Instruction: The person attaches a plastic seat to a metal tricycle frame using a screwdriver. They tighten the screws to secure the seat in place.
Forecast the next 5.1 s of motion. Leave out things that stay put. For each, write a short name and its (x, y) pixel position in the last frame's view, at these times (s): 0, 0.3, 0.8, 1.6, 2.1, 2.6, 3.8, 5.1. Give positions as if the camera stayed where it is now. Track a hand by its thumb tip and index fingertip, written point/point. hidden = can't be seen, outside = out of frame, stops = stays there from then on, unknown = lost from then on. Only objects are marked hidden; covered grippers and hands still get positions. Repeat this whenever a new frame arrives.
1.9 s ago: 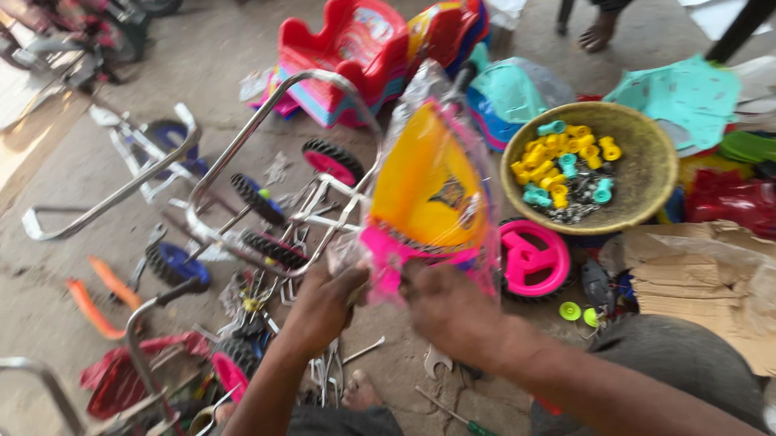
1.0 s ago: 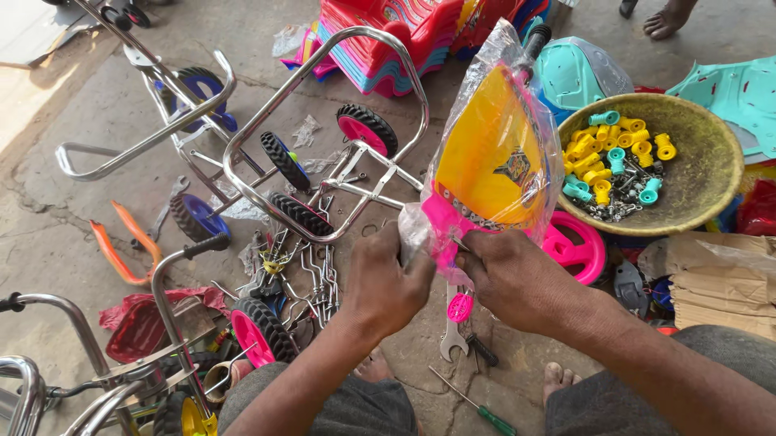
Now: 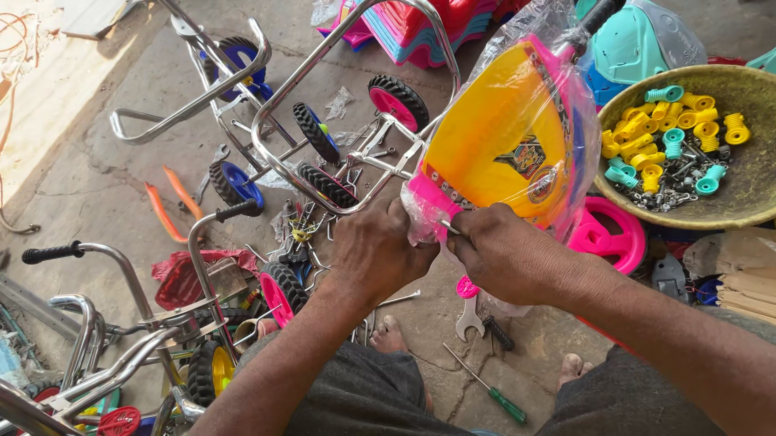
yellow and pink plastic tricycle part in clear wrap: (503, 139) (514, 137) (521, 130) (510, 125) (500, 125) (500, 115) stops
large red-handled screwdriver: (533, 288) (555, 299) (552, 287) (532, 249) (522, 256) (509, 257) (526, 277) (514, 280)
left hand: (436, 240)/(399, 227) (431, 235)/(398, 220) (423, 221)/(396, 203) (420, 180)/(387, 161) (414, 185)/(392, 172) (387, 173)/(371, 169) (340, 173)/(337, 173) (391, 193)/(383, 175)
right hand: (454, 243)/(459, 245) (453, 236)/(459, 237) (444, 223)/(462, 234) (431, 183)/(441, 203) (422, 189)/(444, 214) (425, 181)/(442, 188) (441, 190)/(454, 188) (428, 195)/(446, 198)

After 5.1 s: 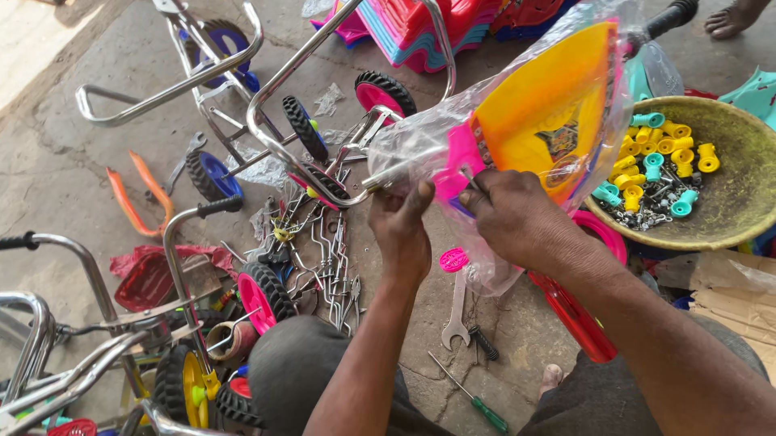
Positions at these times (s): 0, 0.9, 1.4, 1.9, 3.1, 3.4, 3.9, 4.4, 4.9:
yellow and pink plastic tricycle part in clear wrap: (542, 121) (552, 131) (551, 132) (555, 123) (540, 124) (548, 123) (557, 114) (557, 115) (562, 110)
large red-handled screwdriver: (548, 285) (488, 200) (619, 293) (630, 291) (672, 244) (688, 241) (670, 228) (654, 230) (649, 231)
left hand: (425, 193)/(411, 175) (416, 178)/(419, 212) (432, 196)/(419, 160) (436, 182)/(428, 182) (479, 203)/(467, 194) (482, 205)/(466, 203) (477, 205)/(462, 202) (470, 204)/(450, 216) (486, 206)/(466, 217)
right hand: (463, 197)/(477, 201) (493, 217)/(489, 198) (509, 233)/(508, 219) (516, 223)/(527, 208) (504, 203)/(544, 205) (514, 206)/(550, 207) (510, 211)/(546, 203) (516, 211)/(548, 204) (513, 204)/(544, 203)

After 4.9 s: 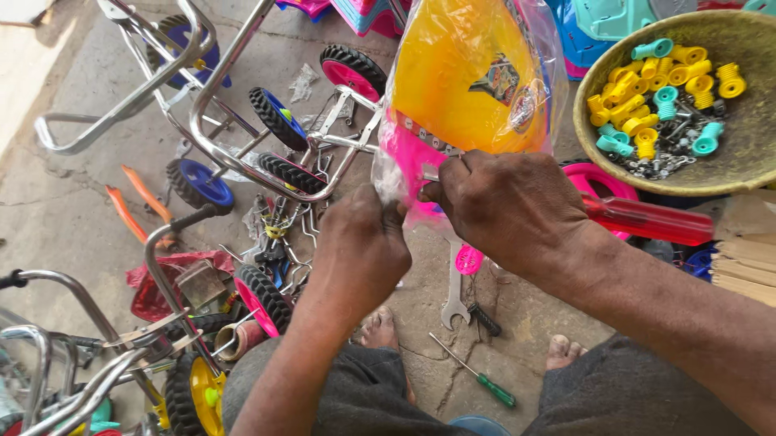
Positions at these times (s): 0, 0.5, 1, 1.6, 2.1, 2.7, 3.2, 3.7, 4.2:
yellow and pink plastic tricycle part in clear wrap: (469, 75) (471, 81) (467, 90) (463, 80) (465, 81) (462, 93) (471, 103) (466, 81) (453, 88)
large red-handled screwdriver: (584, 208) (571, 207) (554, 216) (546, 230) (540, 230) (551, 235) (400, 184) (414, 175) (521, 261)
left hand: (401, 201)/(383, 215) (387, 200)/(376, 195) (390, 196)/(363, 209) (373, 188)/(364, 202) (396, 207)/(367, 201) (392, 200)/(354, 210) (375, 201)/(348, 198) (369, 193)/(339, 186) (368, 194)/(337, 181)
right hand: (430, 196)/(467, 187) (426, 188)/(457, 188) (416, 190)/(447, 184) (418, 187)/(436, 184) (410, 188)/(435, 185) (425, 204)/(428, 197) (415, 208)/(422, 202) (426, 212)/(438, 205) (407, 212)/(420, 205)

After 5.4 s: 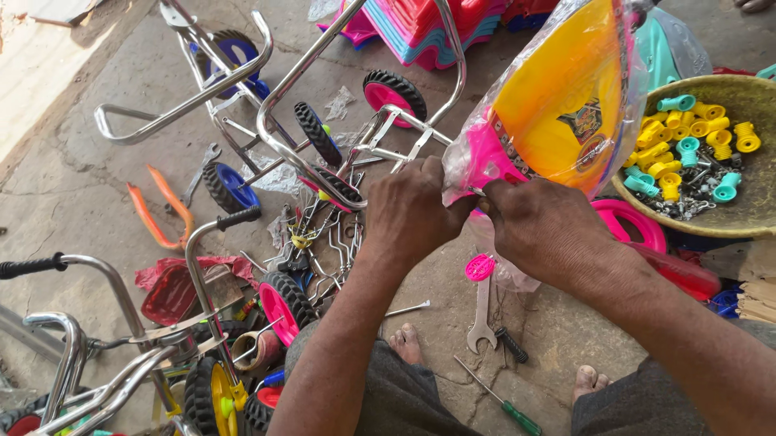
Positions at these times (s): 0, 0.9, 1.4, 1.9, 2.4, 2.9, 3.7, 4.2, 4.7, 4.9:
yellow and pink plastic tricycle part in clear wrap: (560, 107) (566, 112) (562, 120) (573, 123) (583, 120) (592, 117) (585, 117) (579, 119) stops
large red-handled screwdriver: (621, 248) (650, 243) (479, 211) (486, 205) (665, 281) (503, 203) (625, 300) (678, 309) (491, 223) (496, 219)
left hand: (475, 199)/(435, 180) (481, 211)/(439, 191) (472, 214)/(443, 192) (474, 201)/(444, 190) (465, 201)/(448, 182) (466, 202)/(450, 179) (477, 201)/(452, 188) (470, 201)/(453, 189) (463, 208)/(457, 186) (473, 218)/(458, 195)
right hand: (491, 206)/(495, 206) (492, 225)/(498, 213) (480, 223)/(492, 220) (493, 220)/(500, 223) (511, 221)/(513, 212) (517, 221)/(515, 217) (502, 225)/(514, 216) (497, 235)/(510, 233) (495, 235)/(502, 234) (492, 230)/(498, 233)

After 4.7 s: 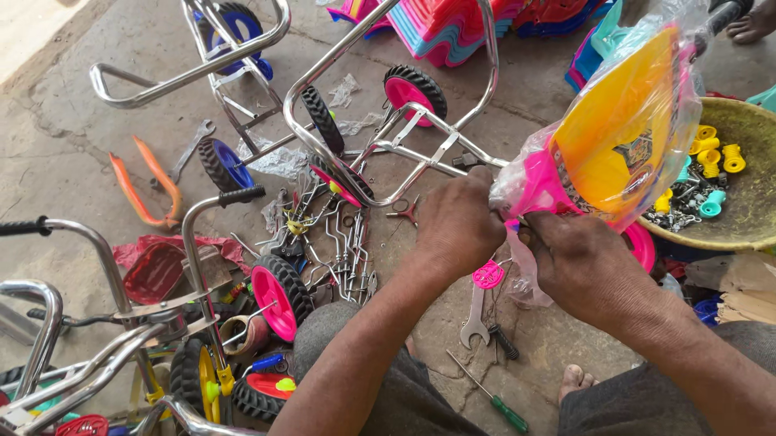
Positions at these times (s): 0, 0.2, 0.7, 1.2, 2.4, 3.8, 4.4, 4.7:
yellow and pink plastic tricycle part in clear wrap: (615, 131) (618, 132) (617, 131) (609, 133) (614, 132) (628, 127) (625, 133) (632, 131)
large red-handled screwdriver: (524, 223) (528, 220) (529, 215) (534, 214) (583, 323) (692, 276) (700, 295) (700, 290)
left hand: (495, 207)/(489, 186) (504, 217)/(491, 195) (507, 196)/(488, 191) (522, 201)/(486, 191) (536, 206)/(482, 190) (527, 202)/(480, 181) (530, 212)/(482, 187) (522, 212)/(486, 187)
right hand: (528, 234)/(533, 234) (524, 230)/(527, 234) (534, 233)/(534, 222) (557, 242)/(535, 212) (523, 251)/(522, 256) (592, 235)/(586, 195) (566, 242)/(600, 214) (538, 234)/(591, 217)

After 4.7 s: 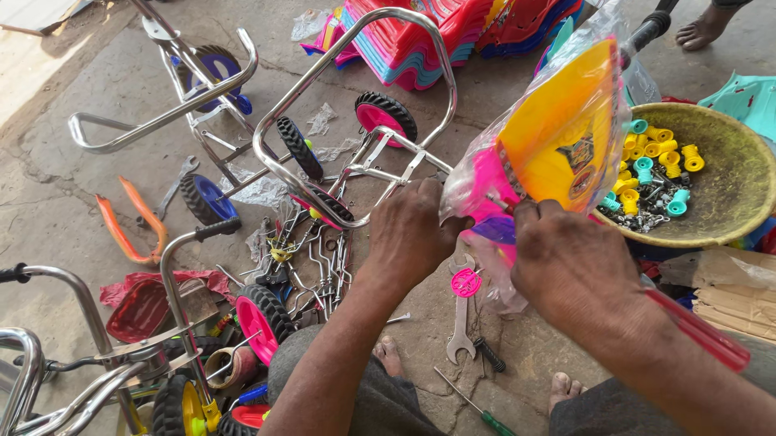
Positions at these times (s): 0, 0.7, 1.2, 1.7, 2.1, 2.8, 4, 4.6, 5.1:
yellow and pink plastic tricycle part in clear wrap: (560, 139) (558, 144) (554, 143) (558, 126) (559, 123) (546, 139) (575, 154) (555, 123) (551, 120)
large red-handled screwdriver: (637, 288) (644, 284) (677, 277) (660, 239) (632, 263) (493, 211) (612, 278) (598, 248) (484, 187)
left hand: (472, 225)/(437, 203) (496, 250)/(454, 215) (474, 235)/(445, 223) (467, 210)/(439, 196) (462, 207)/(428, 191) (487, 229)/(438, 206) (471, 217)/(448, 199) (471, 204)/(439, 190) (425, 150)/(416, 168)
right hand: (483, 245)/(534, 224) (521, 242)/(531, 227) (519, 238)/(523, 237) (498, 202)/(508, 194) (512, 211)/(519, 219) (503, 241)/(515, 240) (506, 238)/(509, 235) (492, 210)/(494, 210) (502, 212)/(510, 214)

